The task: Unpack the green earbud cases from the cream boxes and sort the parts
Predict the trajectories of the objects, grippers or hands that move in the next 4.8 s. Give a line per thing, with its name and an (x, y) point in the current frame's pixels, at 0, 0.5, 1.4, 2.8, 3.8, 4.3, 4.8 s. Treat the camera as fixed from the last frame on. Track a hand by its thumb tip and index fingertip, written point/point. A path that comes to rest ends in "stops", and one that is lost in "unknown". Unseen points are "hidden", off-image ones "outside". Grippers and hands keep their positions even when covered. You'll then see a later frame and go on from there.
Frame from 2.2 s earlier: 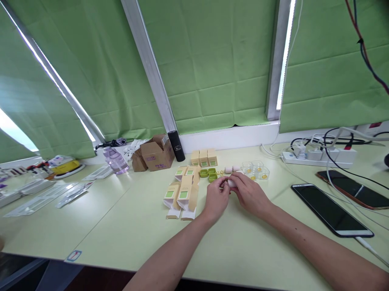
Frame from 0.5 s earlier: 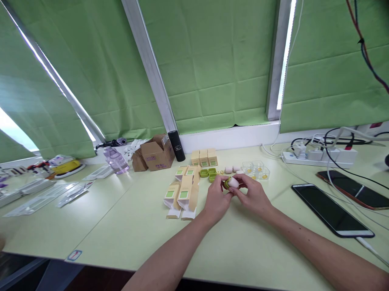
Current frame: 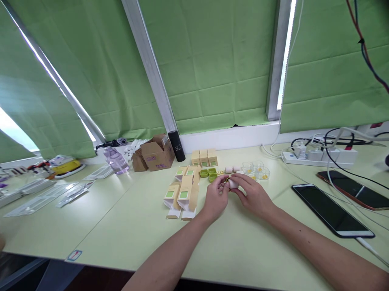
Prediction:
pink earbud case: (233, 184) (232, 183) (231, 181) (245, 170) (241, 165) hidden hidden
green earbud case cover: (226, 183) hidden hidden (219, 176) stops
left hand: (230, 183)/(230, 176) (228, 182)/(231, 177) (226, 179)/(231, 177) (221, 179)/(217, 170) (220, 177)/(215, 169) stops
right hand: (235, 187)/(229, 178) (234, 187)/(226, 179) (234, 184)/(227, 178) (248, 168)/(241, 170) (239, 169)/(240, 161) (234, 174)/(229, 170) (234, 176)/(230, 175)

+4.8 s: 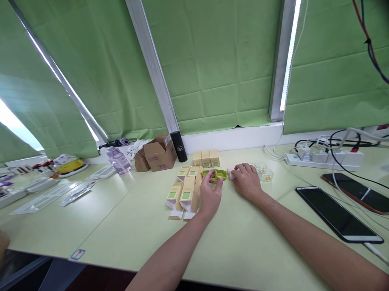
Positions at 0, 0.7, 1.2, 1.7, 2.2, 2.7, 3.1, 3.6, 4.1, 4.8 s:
green earbud case cover: (219, 175) (219, 176) (218, 176) (219, 176) (220, 176) (220, 176) (226, 176) (232, 179) (234, 179) (235, 181)
left hand: (221, 177)/(215, 170) (221, 177)/(216, 170) (221, 178)/(215, 170) (222, 178)/(216, 170) (222, 178)/(217, 170) (224, 179)/(218, 171) (230, 182)/(222, 174) (235, 183)/(231, 180) (231, 179)/(226, 179) (231, 182)/(228, 178)
right hand: (236, 177)/(233, 176) (236, 177)/(231, 170) (244, 178)/(242, 172) (246, 178)/(241, 173) (245, 176)/(241, 173) (245, 175)/(239, 168) (234, 186)/(232, 171) (235, 185)/(234, 174) stops

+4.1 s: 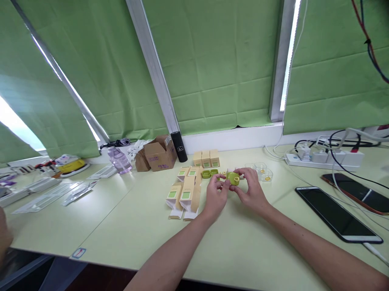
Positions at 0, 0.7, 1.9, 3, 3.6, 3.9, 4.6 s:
left hand: (230, 179)/(226, 179) (230, 181)/(228, 178) (230, 184)/(229, 184) (231, 185)/(227, 177) (232, 188)/(229, 174) (230, 187)/(230, 176) (232, 189)/(234, 177)
right hand: (233, 184)/(234, 174) (233, 187)/(234, 176) (232, 189)/(230, 177) (234, 182)/(230, 173) (237, 186)/(230, 175) (238, 186)/(231, 176) (239, 184)/(232, 184)

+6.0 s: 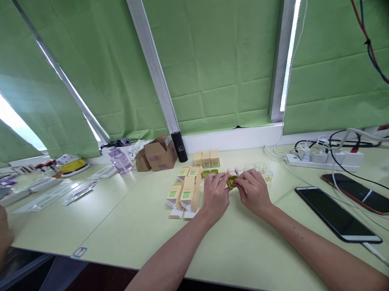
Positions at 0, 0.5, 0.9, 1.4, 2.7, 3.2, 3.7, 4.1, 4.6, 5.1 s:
green earbud case cover: (232, 182) (231, 181) (231, 181) (230, 180) (210, 170) stops
left hand: (227, 186)/(231, 175) (227, 185)/(230, 174) (226, 185)/(230, 174) (224, 184)/(228, 173) (212, 173)/(206, 167) stops
right hand: (238, 181)/(235, 185) (238, 182)/(234, 185) (238, 182)/(234, 184) (237, 182)/(233, 185) (224, 176)/(222, 179) (224, 178)/(223, 180) (221, 189)/(215, 188) (221, 189)/(216, 188) (226, 187)/(222, 184) (225, 187)/(222, 185)

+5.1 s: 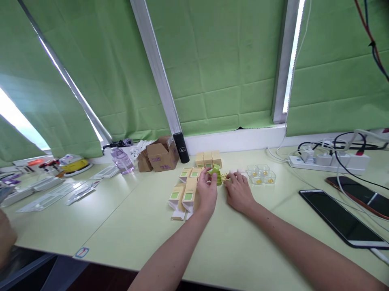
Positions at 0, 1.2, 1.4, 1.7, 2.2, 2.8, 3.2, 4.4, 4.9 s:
green earbud case cover: (214, 171) (211, 172) (208, 178) (209, 180) stops
left hand: (216, 172)/(211, 168) (212, 174)/(212, 175) (209, 179)/(208, 185) (208, 181)/(206, 187) (202, 183)/(204, 186) (201, 183)/(204, 185) (201, 183)/(204, 185) (212, 165)/(212, 163) (215, 166)/(216, 159)
right hand: (228, 188)/(225, 186) (233, 201)/(229, 203) (233, 201)/(229, 202) (233, 201)/(229, 203) (233, 201)/(230, 204) (233, 201)/(230, 204) (233, 201)/(230, 204) (238, 199)/(237, 202) (240, 198)/(234, 196)

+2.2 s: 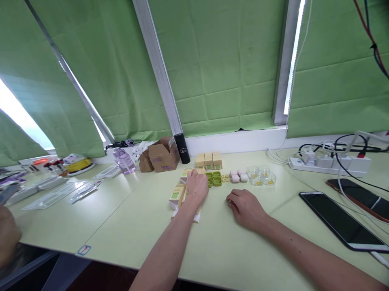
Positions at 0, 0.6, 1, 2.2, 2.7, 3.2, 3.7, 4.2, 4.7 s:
closed cream box: (218, 162) (218, 162) (218, 162) (218, 162) (218, 162) (220, 163) (226, 159) (236, 192) (234, 193)
left hand: (202, 184)/(204, 187) (201, 184)/(204, 186) (201, 183)/(204, 185) (212, 166)/(212, 164) (215, 167)/(216, 160) (215, 165)/(219, 158) (220, 162)/(223, 153) (230, 197)/(233, 187) (229, 199)/(228, 183)
right hand: (232, 202)/(229, 205) (232, 202)/(229, 205) (232, 202)/(229, 205) (237, 200)/(236, 203) (240, 199)/(233, 197) (239, 199)/(233, 197) (244, 196)/(242, 194) (247, 197)/(248, 197) (243, 200)/(248, 199)

